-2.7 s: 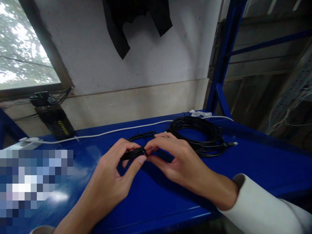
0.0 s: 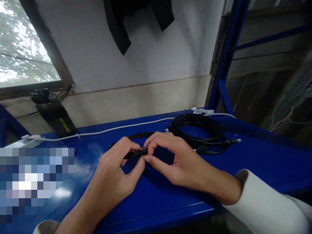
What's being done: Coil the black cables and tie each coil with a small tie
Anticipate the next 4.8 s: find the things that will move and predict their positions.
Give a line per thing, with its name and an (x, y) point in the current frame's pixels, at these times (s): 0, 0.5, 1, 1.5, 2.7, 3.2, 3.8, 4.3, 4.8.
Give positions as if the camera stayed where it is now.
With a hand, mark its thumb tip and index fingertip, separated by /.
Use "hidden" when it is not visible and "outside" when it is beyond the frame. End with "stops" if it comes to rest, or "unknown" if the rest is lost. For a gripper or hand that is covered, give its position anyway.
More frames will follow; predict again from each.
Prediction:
small black twist tie: (145, 151) (146, 151) (146, 151) (146, 153) (149, 157) (150, 157) (147, 157) stops
left hand: (140, 155)/(143, 155) (146, 155)/(144, 157) (144, 154)/(143, 156) (142, 155)/(142, 157) (149, 160)/(150, 162) (149, 161)/(151, 158) (146, 161)/(148, 154) stops
right hand: (148, 158)/(150, 160) (149, 154)/(151, 153) (147, 157)/(151, 155) (148, 157)/(151, 156) (149, 163)/(147, 159) (148, 161)/(148, 153) (153, 163)/(148, 158) (144, 171)/(149, 167) (148, 167)/(148, 171)

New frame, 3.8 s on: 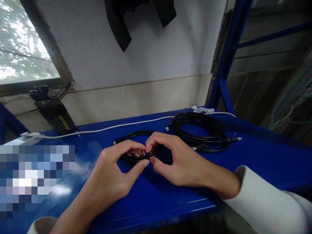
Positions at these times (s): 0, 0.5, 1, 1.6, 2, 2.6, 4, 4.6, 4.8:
left hand: (146, 158)/(148, 151) (146, 157)/(149, 153) (146, 157)/(148, 152) (147, 158)/(147, 158) (144, 157)/(146, 157) (146, 159)/(148, 160) (146, 158)/(147, 158) (144, 156)/(146, 159) (144, 156)/(144, 160)
right hand: (153, 160)/(148, 155) (144, 169)/(150, 165) (148, 165)/(148, 168) (149, 161)/(148, 167) (148, 161)/(149, 167) (145, 162)/(149, 166) (148, 161)/(144, 168) (149, 160)/(147, 162) (149, 161)/(148, 165)

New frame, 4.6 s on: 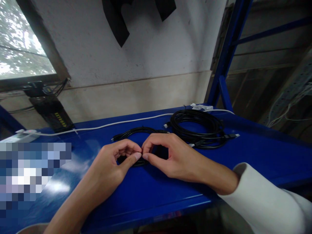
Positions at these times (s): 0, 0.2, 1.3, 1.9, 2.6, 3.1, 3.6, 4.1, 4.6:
left hand: (141, 153)/(144, 155) (141, 153)/(142, 156) (142, 154)/(144, 155) (145, 158)/(149, 162) (143, 155)/(143, 155) (144, 155)/(143, 159) (145, 157)/(150, 159) (143, 155)/(143, 153) (144, 156)/(143, 159)

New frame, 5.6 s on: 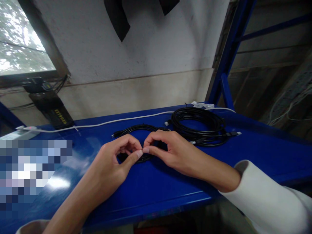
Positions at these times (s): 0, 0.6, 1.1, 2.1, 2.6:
right hand: (144, 149)/(144, 152) (148, 151)/(145, 152) (146, 149)/(147, 151) (144, 149)/(143, 153) (150, 160)/(142, 161)

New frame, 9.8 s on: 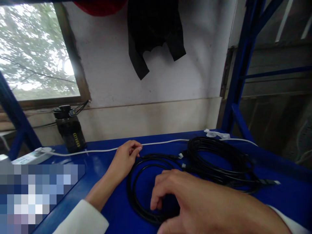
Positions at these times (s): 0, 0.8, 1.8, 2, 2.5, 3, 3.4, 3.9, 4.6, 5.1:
coiled black cable: (157, 190) (159, 196) (158, 197) (158, 197) (158, 197) (154, 188) (155, 188) (156, 189) (155, 189) (155, 186)
left hand: (142, 147)/(143, 149) (146, 149)/(145, 148) (151, 158)/(150, 161) (150, 158)/(149, 158) (151, 157)/(152, 156) (145, 153)/(144, 151) (144, 153)/(142, 152) (146, 154)/(142, 152) (148, 154)/(150, 154) (147, 150)/(144, 148)
right hand: outside/(155, 213) (146, 172)/(145, 160) (148, 164)/(153, 159) (148, 164)/(154, 159) (148, 165)/(151, 158) (149, 159)/(152, 155) (149, 159)/(157, 160) (149, 159)/(152, 158) (148, 158)/(150, 156) (148, 157)/(152, 160)

